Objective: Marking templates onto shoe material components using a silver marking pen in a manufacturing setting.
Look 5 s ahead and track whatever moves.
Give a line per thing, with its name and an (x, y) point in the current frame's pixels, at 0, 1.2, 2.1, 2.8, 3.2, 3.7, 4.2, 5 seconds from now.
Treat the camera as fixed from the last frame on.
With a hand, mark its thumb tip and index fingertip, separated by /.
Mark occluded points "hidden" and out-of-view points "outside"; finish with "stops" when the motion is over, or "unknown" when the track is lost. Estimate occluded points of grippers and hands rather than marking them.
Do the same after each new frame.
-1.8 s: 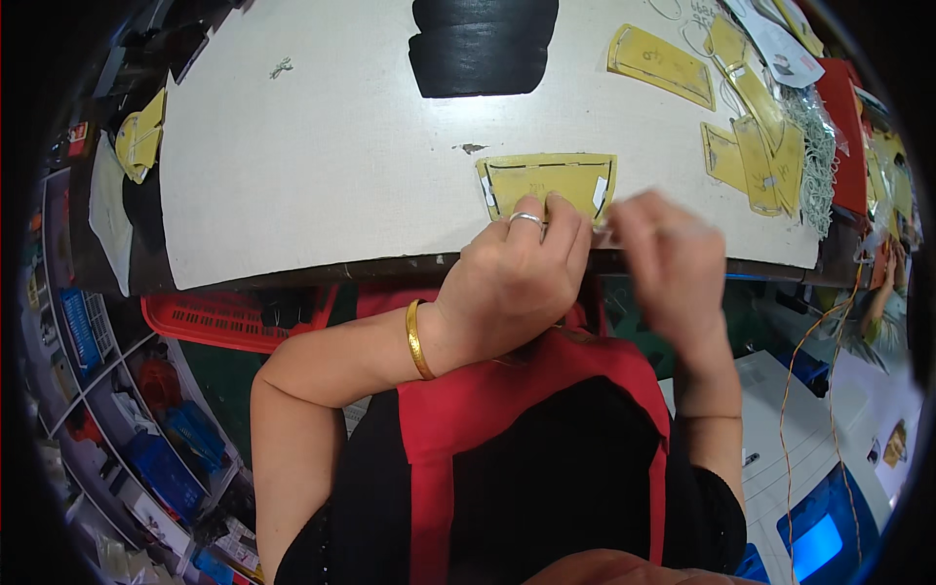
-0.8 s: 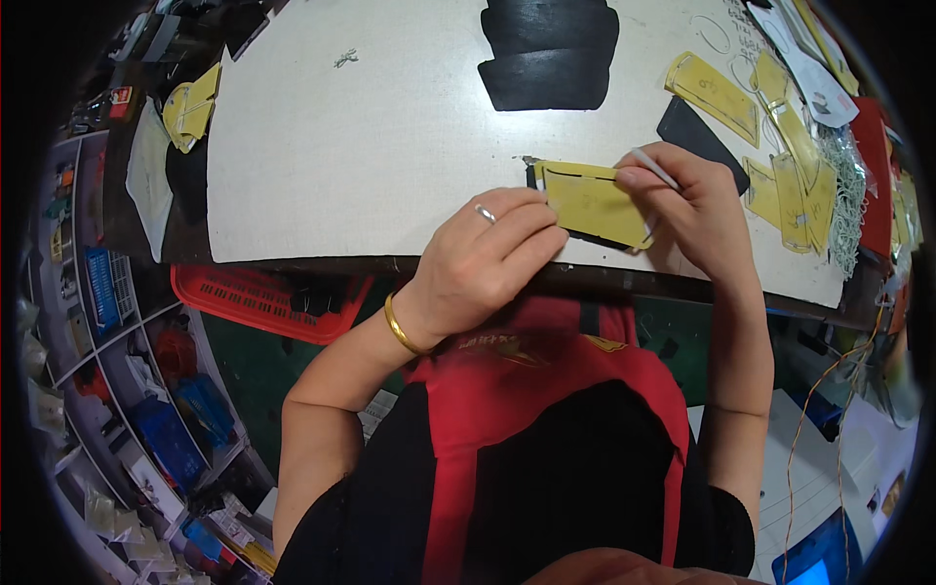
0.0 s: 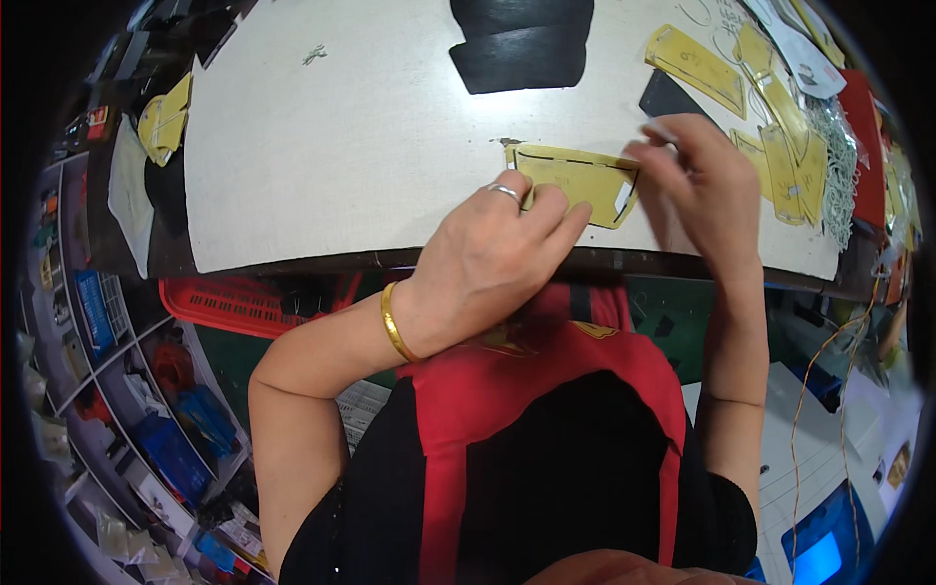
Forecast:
yellow slotted template: (573, 184) (575, 183) (602, 167) (581, 176) (583, 176) (580, 178) (580, 178) (620, 141)
silver marking pen: (661, 133) (653, 271) (670, 144) (636, 132) (681, 112) (565, 95) (704, 162) (673, 118)
black leather piece: (518, 63) (518, 63) (571, 183) hidden hidden hidden hidden (635, 119)
left hand: (541, 235)/(575, 203) (564, 249)/(587, 222) (538, 224)/(550, 206) (540, 224)/(559, 199) (561, 232)/(590, 198) (580, 246)/(596, 214) (576, 243)/(599, 208) (575, 181)/(587, 172)
right hand: (637, 152)/(649, 132) (630, 213)/(639, 209) (640, 137)/(637, 133) (615, 151)/(622, 133) (663, 126)/(671, 116) (527, 113)/(544, 110) (684, 150)/(679, 153) (649, 132)/(664, 126)

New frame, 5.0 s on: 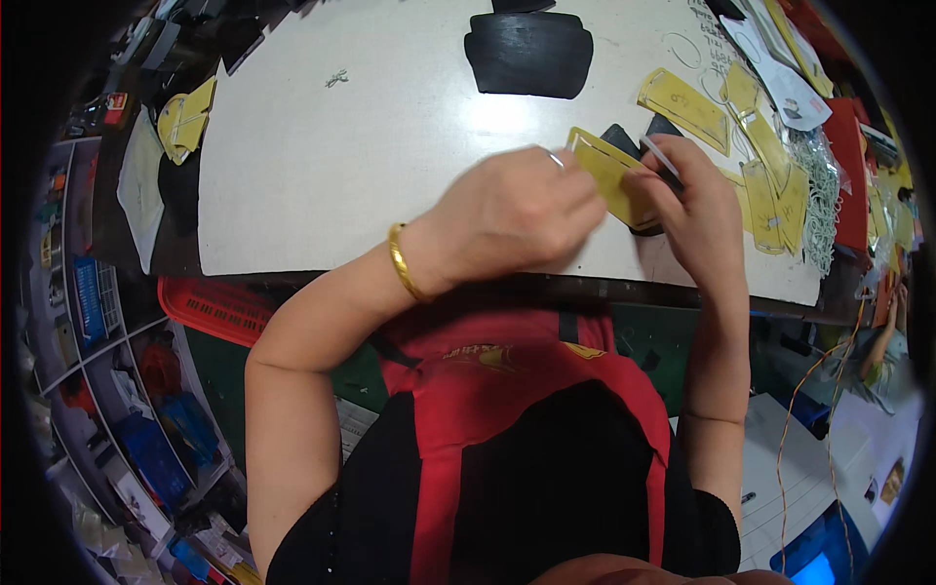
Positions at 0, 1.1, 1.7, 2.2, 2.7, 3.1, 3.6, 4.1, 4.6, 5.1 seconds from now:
yellow slotted template: (611, 178) (698, 163) (574, 216) (574, 213) (570, 213) (570, 213) (570, 213) (682, 165) (681, 164) (569, 199)
silver marking pen: (661, 156) hidden (607, 171) (640, 172) (574, 173) (666, 172) (713, 170) (751, 171) (762, 182) (611, 165)
black leather piece: (626, 158) (693, 170) (693, 170) (693, 170) (693, 170) (693, 170) (693, 170) hidden hidden hidden
black leather piece: (528, 63) (576, 201) hidden hidden hidden hidden hidden (673, 184) (697, 163) (697, 163)
black leather piece: hidden (536, 54) (536, 54) (536, 54) (536, 54) (536, 54) (536, 54) (528, 47) (572, 189) hidden
left hand: (569, 214)/(580, 206) (529, 224)/(539, 209) (539, 257)/(549, 239) (544, 258)/(569, 229) (575, 281)/(578, 245) (573, 268)/(588, 235) (574, 260)/(587, 237) (563, 130)/(567, 123) (528, 210)/(546, 195) (530, 248)/(545, 225)
right hand: (638, 169)/(653, 165) (720, 155)/(709, 148) (597, 189)/(595, 179) (620, 197)/(630, 170) (536, 185)/(547, 184) (628, 167)/(635, 173) (633, 223)/(639, 215) (710, 173)/(711, 171) (727, 156)/(716, 150) (588, 167)/(595, 162)

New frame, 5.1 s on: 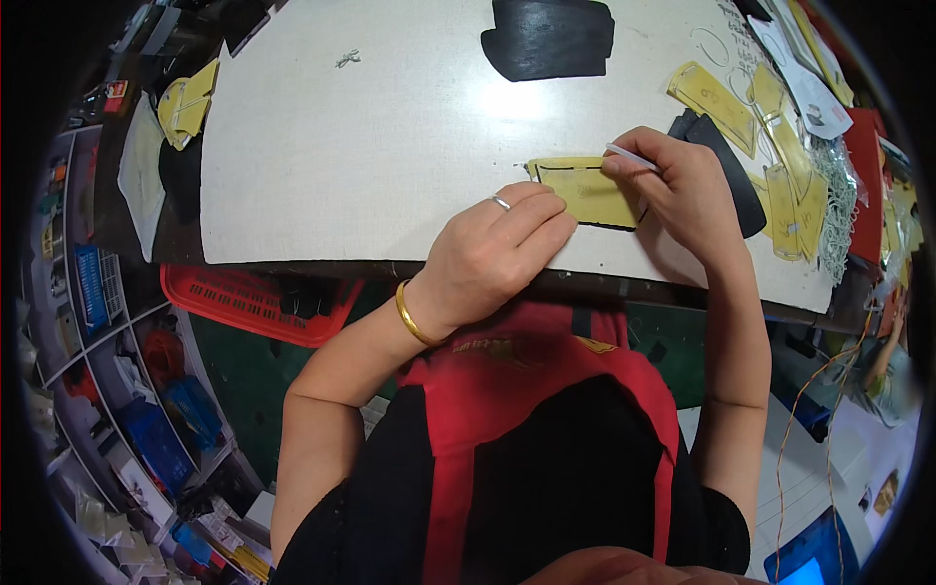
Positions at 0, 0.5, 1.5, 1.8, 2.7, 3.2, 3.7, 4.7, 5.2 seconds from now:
yellow slotted template: (589, 192) (589, 191) (592, 191) (592, 191) (733, 174) (691, 142) (584, 207) stops
silver marking pen: (633, 158) (663, 148) (714, 157) (740, 174) (813, 234) (737, 210) (658, 195) (697, 165) (573, 129)
black leather piece: (551, 37) (551, 37) (551, 37) (551, 37) (596, 179) (593, 203) (571, 211) hidden hidden
left hand: (548, 240)/(564, 218) (557, 233)/(591, 205) (590, 253)/(608, 221) (589, 252)/(607, 220) (581, 239)/(594, 175) (553, 233)/(574, 207) (546, 254)/(554, 239) (566, 267)/(594, 234) (590, 276)/(604, 242)
right hand: (611, 159)/(616, 154) (637, 170)/(648, 149) (676, 147)/(669, 156) (660, 200)/(666, 203) (748, 197)/(745, 183) (713, 175)/(703, 162) (625, 196)/(624, 190) (668, 168)/(674, 156) (532, 151)/(551, 145)

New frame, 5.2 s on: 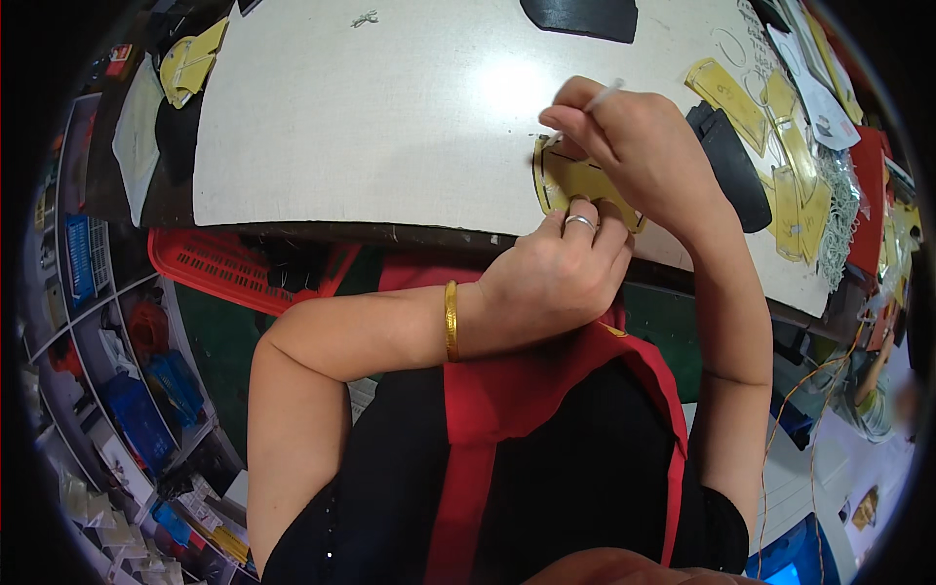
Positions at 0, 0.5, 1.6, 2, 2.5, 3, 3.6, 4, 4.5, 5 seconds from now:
yellow slotted template: (588, 183) (588, 183) (628, 173) (603, 178) (607, 177) (609, 175) (609, 175) (609, 175) (690, 173) (746, 173)
silver marking pen: (588, 108) (712, 202) (690, 167) (640, 168) (669, 171) (602, 118) (720, 203) (720, 232) hidden hidden
black leather piece: (579, 16) (579, 16) (602, 174) hidden hidden hidden hidden hidden (683, 176) (694, 156)
left hand: (593, 257)/(610, 224) (596, 253)/(598, 224) (559, 215)/(571, 202) (561, 224)/(580, 206) (569, 228)/(606, 200) (599, 252)/(610, 219) (601, 239)/(624, 210) (613, 243)/(622, 214) (400, 20)/(388, 8) outside
right hand: (545, 125)/(563, 122) (687, 184)/(682, 187) (674, 160)/(668, 152) (631, 167)/(634, 159) (654, 174)/(672, 157) (560, 130)/(571, 129) (698, 178)/(693, 185) (687, 201)/(684, 205) (719, 206)/(723, 210) (764, 216)/(759, 220)

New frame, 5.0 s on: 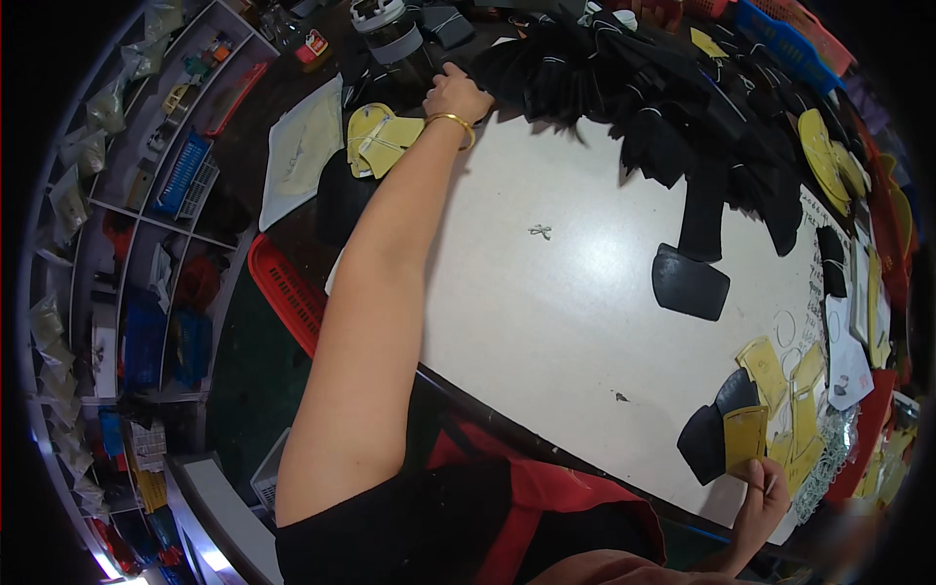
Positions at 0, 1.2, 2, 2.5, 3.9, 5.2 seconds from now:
yellow slotted template: (746, 439) (718, 439) (728, 417) (653, 410) (639, 400) (641, 406)
silver marking pen: hidden (752, 470) hidden hidden (693, 412) hidden
black leather piece: (690, 282) (690, 282) (641, 408) (619, 413) hidden hidden
smartphone: (465, 80) (448, 144) stops
left hand: (486, 98)/(446, 73) (558, 208)/(543, 189) (623, 424)/(619, 419) (582, 448)/(591, 442) (632, 473)/(638, 444) (640, 471)/(646, 441)
right hand: (756, 463)/(752, 465) (738, 450)/(732, 453) (763, 435)/(759, 421) (703, 401)/(699, 397) (681, 434)/(698, 401) (668, 470)/(686, 447)

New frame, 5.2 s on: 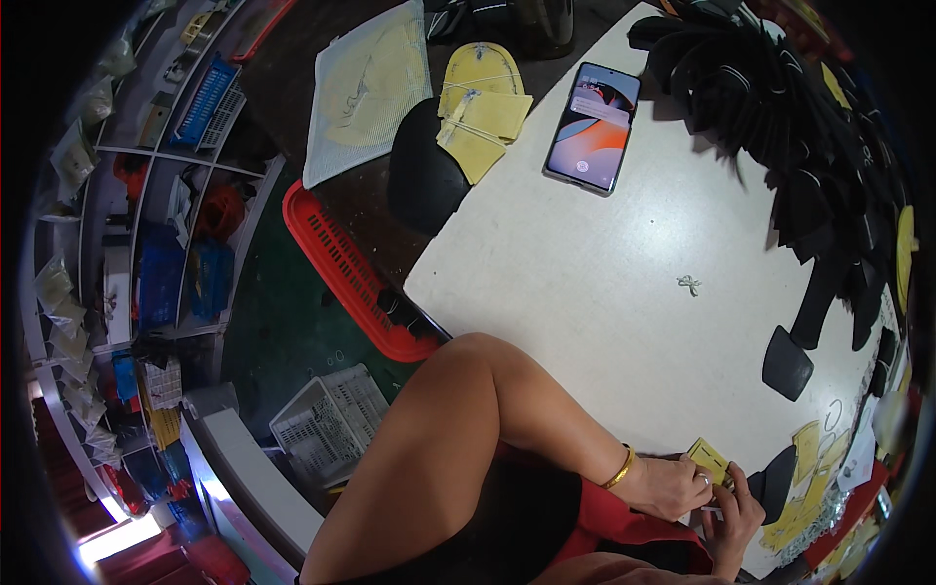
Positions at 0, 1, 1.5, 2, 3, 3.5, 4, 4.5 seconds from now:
left hand: (677, 502)/(690, 477) (678, 500)/(689, 476) (682, 495)/(695, 471) (674, 474)/(680, 464) (680, 506)/(705, 474) stops
right hand: (699, 506)/(719, 489) (708, 509)/(722, 496) (711, 503)/(724, 492) (705, 485)/(716, 473) (716, 491)/(728, 477) (715, 495)/(728, 480) (715, 495)/(729, 480) (728, 489)/(741, 472)

